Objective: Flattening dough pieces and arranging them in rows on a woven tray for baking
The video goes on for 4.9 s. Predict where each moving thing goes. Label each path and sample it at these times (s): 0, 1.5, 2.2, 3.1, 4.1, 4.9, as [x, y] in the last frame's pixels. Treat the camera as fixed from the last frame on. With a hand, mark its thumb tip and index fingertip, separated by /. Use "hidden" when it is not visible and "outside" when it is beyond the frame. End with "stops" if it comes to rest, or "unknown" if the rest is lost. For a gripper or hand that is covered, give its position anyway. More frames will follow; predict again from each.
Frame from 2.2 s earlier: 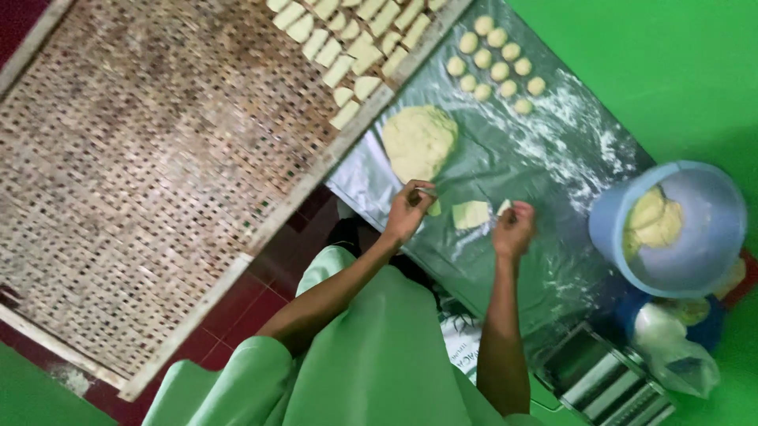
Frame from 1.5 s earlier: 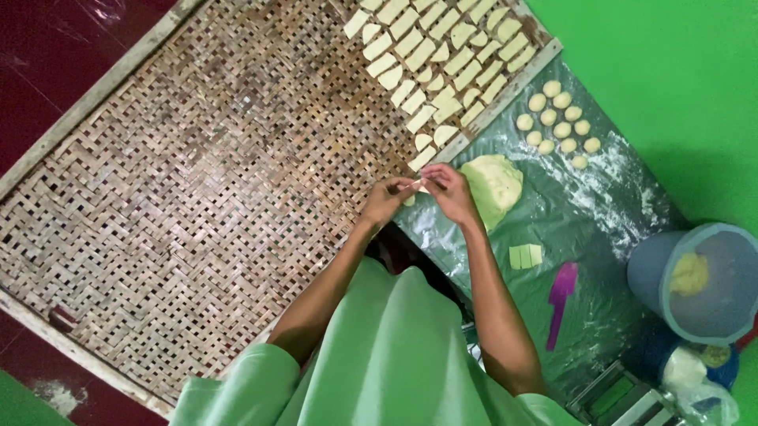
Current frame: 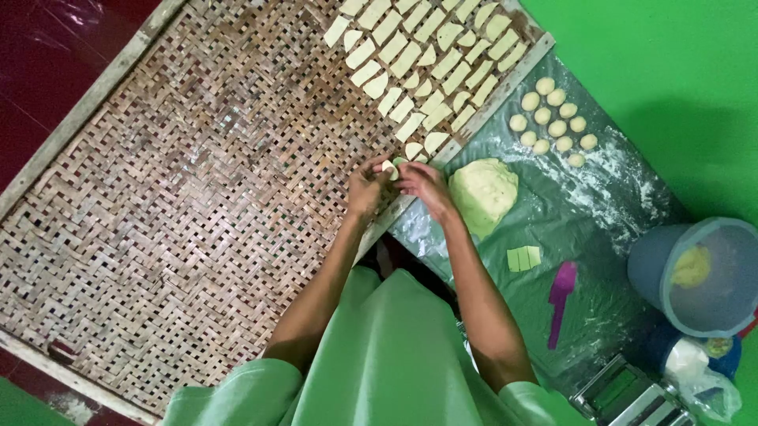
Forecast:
left hand: [394, 172]/[388, 156] [394, 164]/[389, 161] [392, 165]/[386, 165] [390, 162]/[387, 160] [507, 288]/[510, 280] [531, 270]/[532, 262]
right hand: [404, 166]/[403, 163] [407, 155]/[407, 150] [415, 155]/[414, 148] [416, 159]/[412, 145] [530, 293]/[536, 288] [552, 271]/[555, 269]

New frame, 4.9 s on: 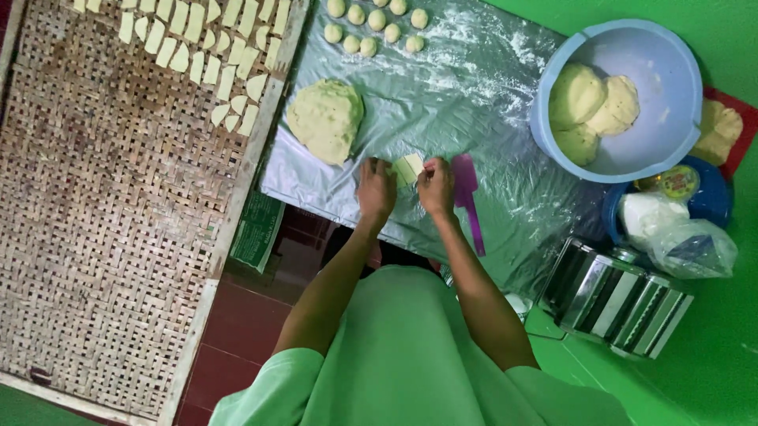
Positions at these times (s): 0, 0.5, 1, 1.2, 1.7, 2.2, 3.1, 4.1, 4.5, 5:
rectangular dough strip: [416, 164] [420, 163] [429, 171] [437, 180] [271, 163] [169, 129] [174, 113] stops
rectangular dough strip: [406, 170] [406, 170] [410, 171] [398, 174] [398, 174] [398, 174] [398, 174] [398, 174] [398, 174] [379, 178]
rectangular dough strip: [398, 175] [398, 175] [401, 176] [380, 185] stops
left hand: [395, 178]/[389, 169] [398, 180]/[395, 175] [400, 177]/[396, 170] [391, 173]/[387, 164] [253, 170]/[259, 164] [143, 129]/[155, 120] [167, 119]/[165, 119] [183, 137]/[181, 129] [337, 193]/[337, 181] [360, 205]/[365, 181]
right hand: [424, 171]/[425, 167] [426, 166]/[429, 155] [436, 170]/[433, 157] [441, 178]/[437, 164] [262, 160]/[250, 144] [145, 122]/[136, 109] [146, 99]/[138, 95] [277, 115]/[277, 106] [392, 181]/[393, 172] [382, 188]/[387, 183]

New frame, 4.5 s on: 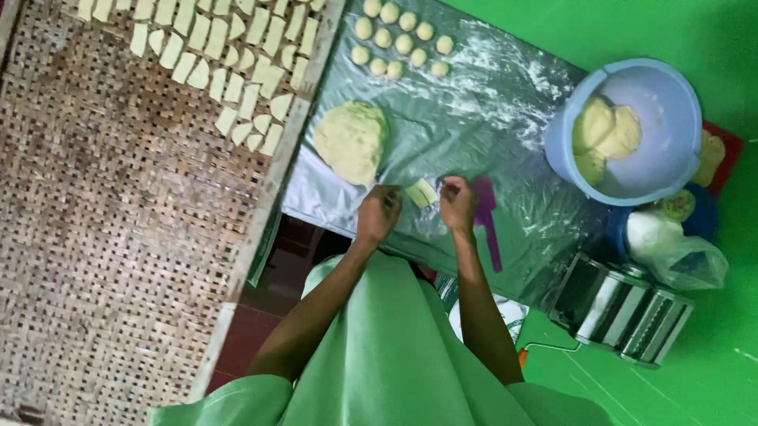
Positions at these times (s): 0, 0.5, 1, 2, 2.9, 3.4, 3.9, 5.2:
rectangular dough strip: [428, 191] [424, 187] [429, 187] [370, 193] [209, 114] [204, 110] [204, 123] [204, 123]
rectangular dough strip: [417, 196] [417, 196] [417, 196] [417, 196] [417, 196] [417, 196] hidden [384, 208]
left hand: [400, 202]/[399, 190] [413, 214]/[419, 190] [418, 215]/[423, 191] [355, 195]/[365, 194] [199, 125]/[195, 123] [193, 128]/[187, 123] [262, 147]/[263, 137] [372, 201]/[371, 203]
right hand: [442, 190]/[443, 182] [431, 197]/[436, 192] [437, 192]/[439, 187] [379, 196]/[365, 183] [209, 103]/[201, 91] [205, 97]/[202, 95] [342, 123]/[341, 110] [387, 217]/[385, 205]

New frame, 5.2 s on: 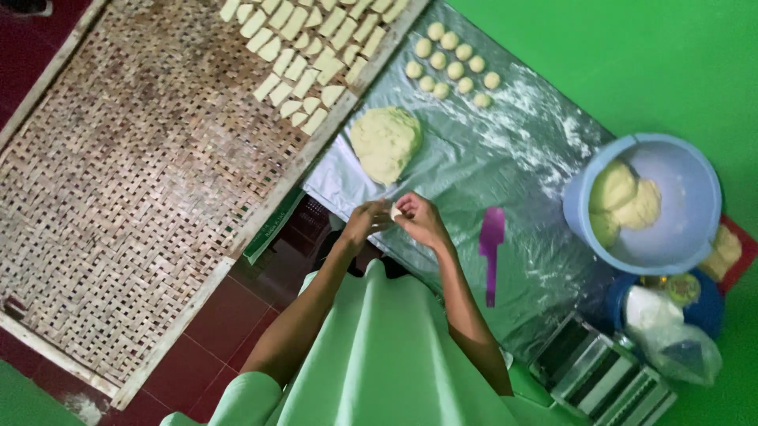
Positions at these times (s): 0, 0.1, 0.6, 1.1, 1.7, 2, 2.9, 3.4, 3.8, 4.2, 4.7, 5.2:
rectangular dough strip: [396, 213] [376, 208] [251, 113] [231, 71] [235, 76] [240, 97] stops
small dough ball: [465, 85] [465, 85] [465, 85] [465, 85] [465, 85] [465, 85] [465, 85] [465, 85] [455, 115] [452, 129] [444, 228] [420, 306]
left hand: [385, 199]/[384, 205] [370, 190]/[382, 200] [250, 123]/[246, 115] [236, 88]/[233, 84] [238, 94]/[234, 89] [237, 95]/[233, 89] [351, 192]/[354, 185] [398, 196]/[395, 159] [400, 195]/[396, 155] [397, 198]/[393, 158] [450, 243]/[447, 232] [421, 316]/[420, 321]
right hand: [395, 217]/[396, 207] [381, 214]/[377, 203] [273, 120]/[267, 109] [248, 73]/[247, 62] [249, 75]/[247, 72] [258, 52]/[255, 44] [404, 205]/[406, 196] [438, 182]/[438, 179] [430, 130]/[438, 107] [449, 135]/[461, 129] [449, 242]/[452, 225] [405, 328]/[411, 309]

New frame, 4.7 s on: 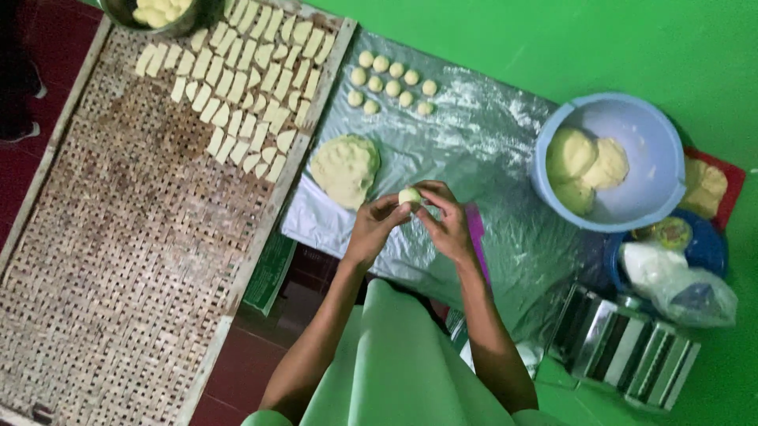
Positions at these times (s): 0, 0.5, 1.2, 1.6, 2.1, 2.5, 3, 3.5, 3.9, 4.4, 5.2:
small dough ball: [410, 198] [402, 276] [426, 333] [485, 364] [539, 383] [540, 371] [542, 367] [541, 353] [541, 352] [541, 350] [527, 354]
left hand: [411, 206]/[410, 198] [396, 280]/[401, 289] [431, 349]/[430, 354] [499, 385]/[493, 386] [563, 409]/[549, 400] [562, 400]/[549, 387] [572, 407]/[564, 389] [547, 367]/[538, 361] [545, 368]/[533, 356] [548, 365]/[536, 356] [556, 388]/[546, 376]
right hand: [410, 205]/[410, 189] [383, 296]/[384, 276] [409, 352]/[401, 333] [481, 389]/[474, 371] [522, 410]/[536, 382] [535, 385]/[536, 372] [540, 381]/[535, 365] [537, 366]/[538, 356] [536, 373]/[540, 359] [557, 390]/[566, 368] [545, 392]/[550, 372]

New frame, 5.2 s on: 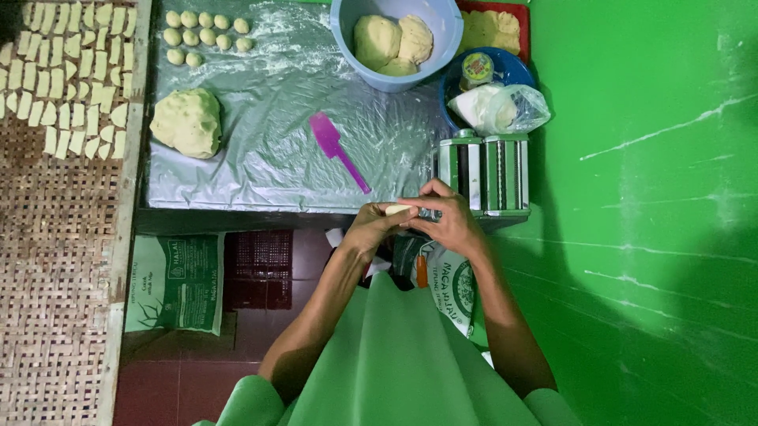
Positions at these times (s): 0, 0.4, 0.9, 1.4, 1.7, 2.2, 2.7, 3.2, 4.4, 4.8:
small dough ball: [399, 211] [407, 217] [422, 210] [423, 210] [423, 206] [429, 202] [443, 199] [465, 176] stops
left hand: [414, 215]/[411, 215] [417, 219]/[415, 219] [412, 208]/[416, 216] [410, 205]/[410, 214] [409, 203]/[409, 210] [414, 198]/[415, 203] [438, 198]/[433, 204] [432, 199]/[431, 189] [467, 177]/[463, 170] [460, 179]/[457, 175]
right hand: [407, 222]/[402, 201] [398, 228]/[391, 209] [410, 222]/[407, 198] [409, 219]/[407, 201] [410, 214]/[406, 194] [431, 211]/[432, 191] [443, 210]/[446, 192] [466, 177]/[471, 171] [409, 263]/[407, 262] [404, 264]/[399, 278]

